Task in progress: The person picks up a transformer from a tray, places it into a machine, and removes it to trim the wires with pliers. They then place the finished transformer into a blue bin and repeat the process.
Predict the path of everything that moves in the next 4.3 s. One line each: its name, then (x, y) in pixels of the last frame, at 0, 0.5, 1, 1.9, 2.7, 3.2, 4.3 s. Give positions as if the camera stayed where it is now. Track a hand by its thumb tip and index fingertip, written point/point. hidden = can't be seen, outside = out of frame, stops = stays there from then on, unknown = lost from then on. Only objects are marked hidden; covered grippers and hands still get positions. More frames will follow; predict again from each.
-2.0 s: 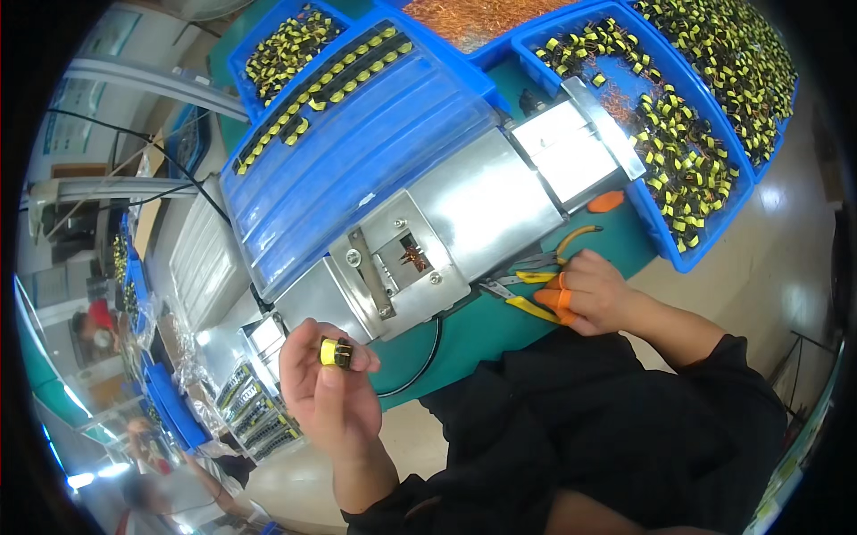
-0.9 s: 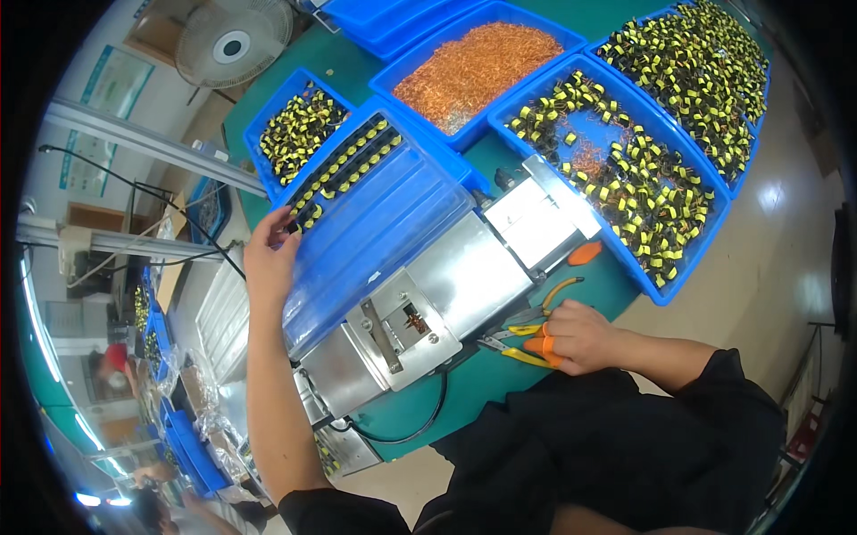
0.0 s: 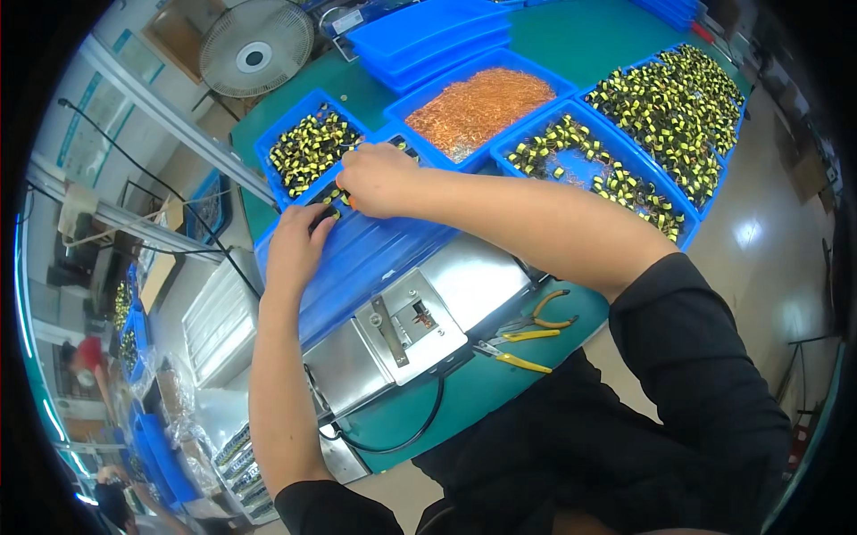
yellow-handled cutting pliers: (509, 349) (509, 349) (509, 349) (526, 358) (507, 323) stops
brown-handled needle-nose pliers: (532, 320) (532, 320) (532, 320) (532, 320) (533, 315) (559, 316) (518, 313)
left hand: (327, 221)/(322, 208) (334, 215)/(330, 204) (327, 218)/(313, 198) (487, 396)/(487, 385) (496, 400)/(499, 388) (495, 398)/(499, 388) (487, 394)/(489, 385)
right hand: (359, 198)/(356, 191) (353, 201)/(350, 195) (369, 177)/(363, 163) (556, 378)/(550, 345) (564, 339)/(566, 322) (589, 350)/(600, 339) (514, 155)/(529, 143)

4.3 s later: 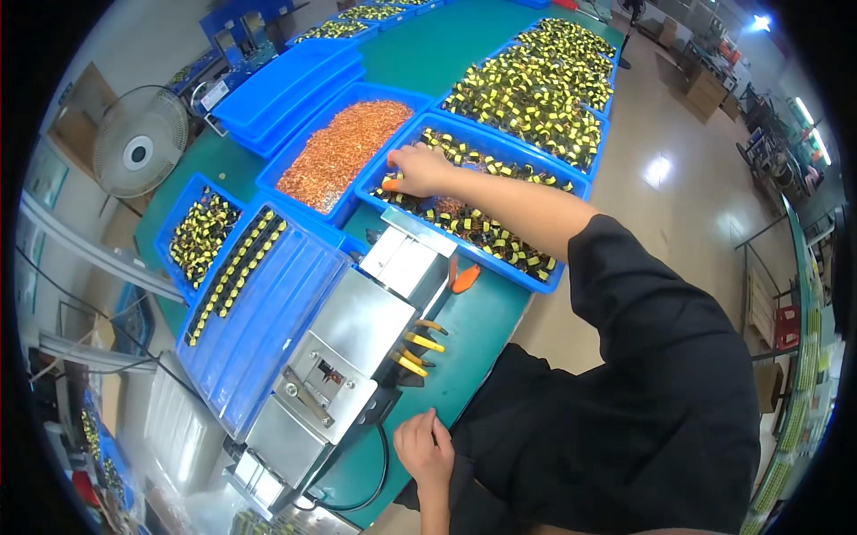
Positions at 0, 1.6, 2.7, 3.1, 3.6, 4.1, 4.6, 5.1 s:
yellow and black transformer: (392, 175) (329, 360) hidden hidden (317, 388) (309, 390) (191, 349) (196, 336)
left hand: (434, 422)/(431, 413) (449, 417)/(442, 408) (434, 429)/(429, 419) (344, 408)/(313, 386) (332, 413)/(310, 388) (317, 396)/(301, 383) (201, 356)/(184, 340) (199, 335)/(191, 316)
right hand: (384, 185)/(397, 168) (345, 360)/(322, 353) (331, 383)/(323, 383) (352, 308)/(323, 307) (454, 158)/(437, 145) (449, 168)/(438, 162) (447, 196)/(441, 184) (419, 172)/(411, 152)

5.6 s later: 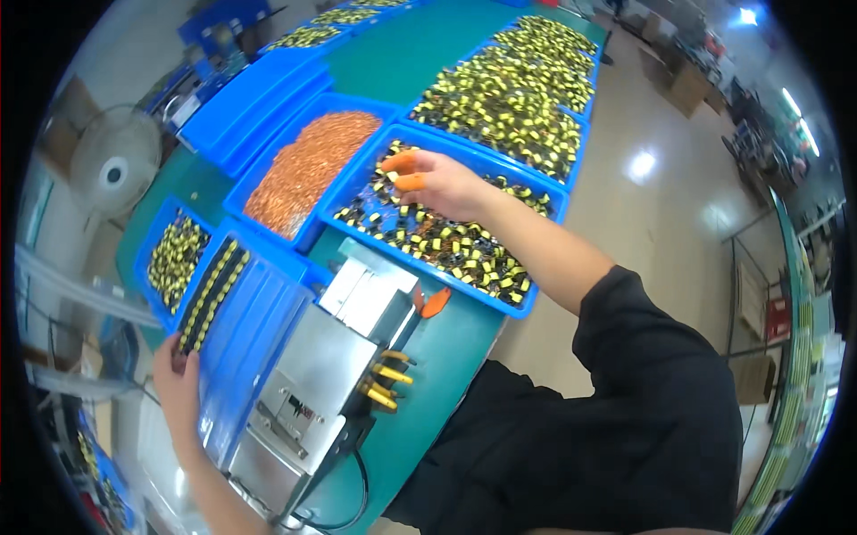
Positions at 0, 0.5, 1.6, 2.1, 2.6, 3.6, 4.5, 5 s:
yellow and black transformer: (179, 356) (171, 375) stops
yellow and black transformer: (392, 177) (298, 324) (297, 410) (296, 422) (292, 423) (188, 355) (189, 368) (189, 368)
yellow and black transformer: hidden hidden hidden hidden hidden (412, 173) (300, 407) (294, 416)
left hand: (189, 360)/(176, 339) (263, 435)/(246, 422) (256, 430)/(239, 419) (297, 442)/(285, 421) (294, 443)/(281, 422) (190, 359)/(180, 344) (279, 432)/(278, 450) (281, 431)/(279, 446)
right hand: (395, 180)/(382, 171) (308, 321)/(291, 310) (311, 409)/(289, 406) (284, 330)/(264, 311) (422, 187)/(416, 178) (412, 184)/(399, 170) (313, 399)/(295, 398) (303, 411)/(287, 414)

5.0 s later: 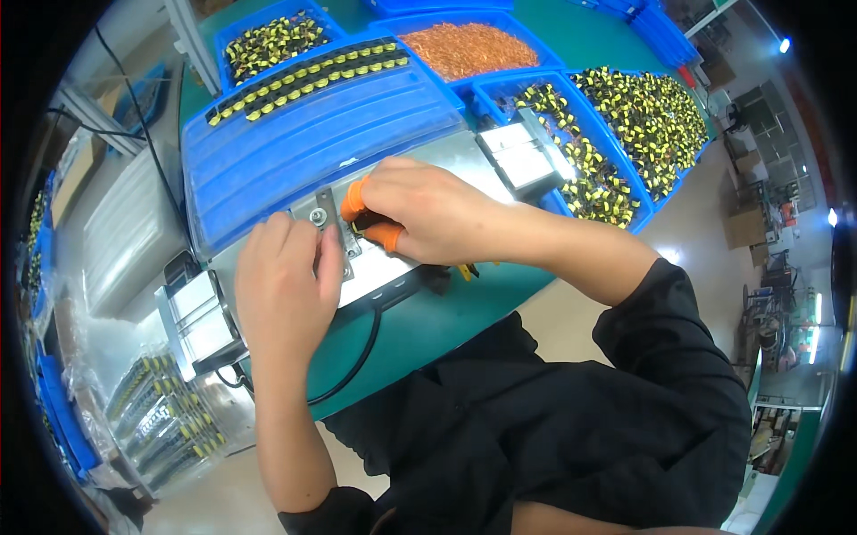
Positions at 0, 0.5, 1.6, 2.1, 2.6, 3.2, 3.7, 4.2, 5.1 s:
yellow and black transformer: (362, 225) hidden (348, 227) (201, 133) (229, 124) (242, 121) stops
yellow and black transformer: hidden hidden hidden (546, 112) (557, 90) (380, 215) (359, 225) (357, 226) (342, 222)
left hand: (329, 236)/(311, 253) (331, 240)/(320, 239) (347, 236)/(337, 220) (199, 141)/(194, 121) (225, 134)/(221, 116) (301, 227)/(295, 219) (311, 224)/(305, 220) (345, 255)/(346, 219) (336, 231)/(332, 213)
right hand: (372, 227)/(358, 217) (368, 238)/(361, 228) (545, 131)/(550, 117) (541, 125)/(540, 108) (556, 98)/(551, 78) (394, 221)/(382, 207) (364, 234)/(354, 221) (389, 211)/(378, 196) (538, 126)/(541, 113)

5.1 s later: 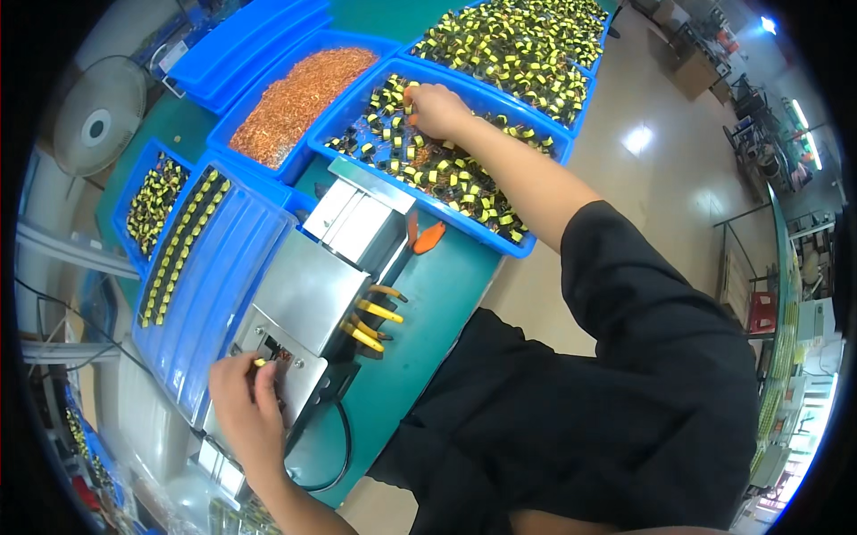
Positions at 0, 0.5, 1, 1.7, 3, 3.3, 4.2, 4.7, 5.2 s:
yellow and black transformer: (258, 364) (146, 348) (150, 316) (154, 336) stops
yellow and black transformer: hidden hidden (410, 113) (363, 96) (273, 359) (273, 356) (272, 364) (262, 375) (144, 352)
left hand: (259, 372)/(248, 360) (149, 348)/(138, 332) (156, 324)/(146, 306) (233, 393)/(214, 378) (236, 382)/(218, 373) (237, 382)/(219, 374) (285, 392)/(264, 368) (271, 372)/(255, 365) (146, 356)/(133, 341)
right hand: (410, 121)/(407, 105) (412, 115)/(417, 104) (408, 125)/(406, 107) (365, 108)/(352, 90) (276, 352)/(266, 330) (290, 351)/(265, 349) (351, 115)/(341, 99) (426, 122)/(427, 113) (409, 106)/(402, 91)

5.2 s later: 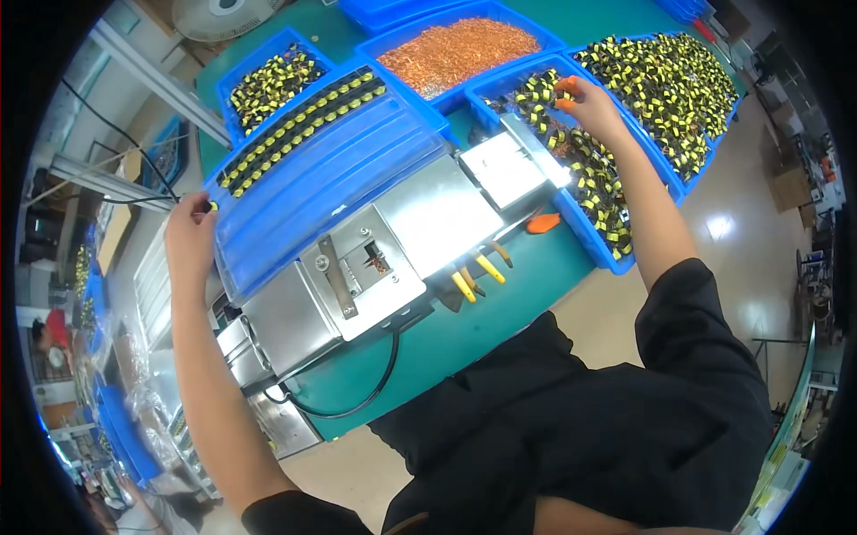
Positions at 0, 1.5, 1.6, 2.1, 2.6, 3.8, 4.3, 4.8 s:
yellow and black transformer: (210, 206) (236, 193) stops
yellow and black transformer: (562, 95) (446, 271) (464, 256) (509, 70) (373, 236) (358, 277) (362, 262) (334, 259)
left hand: (211, 210)/(204, 191) (432, 269)/(428, 256) (447, 268)/(448, 253) (340, 117)/(354, 79) (293, 277)/(290, 262) (351, 292)/(336, 263) (363, 296)/(353, 261) (332, 263)/(321, 244)
right hand: (563, 103)/(561, 87) (462, 274)/(435, 236) (475, 268)/(451, 227) (511, 69)/(488, 51) (388, 232)/(367, 214) (366, 257)/(364, 247) (571, 84)/(567, 75) (560, 143)/(555, 129)

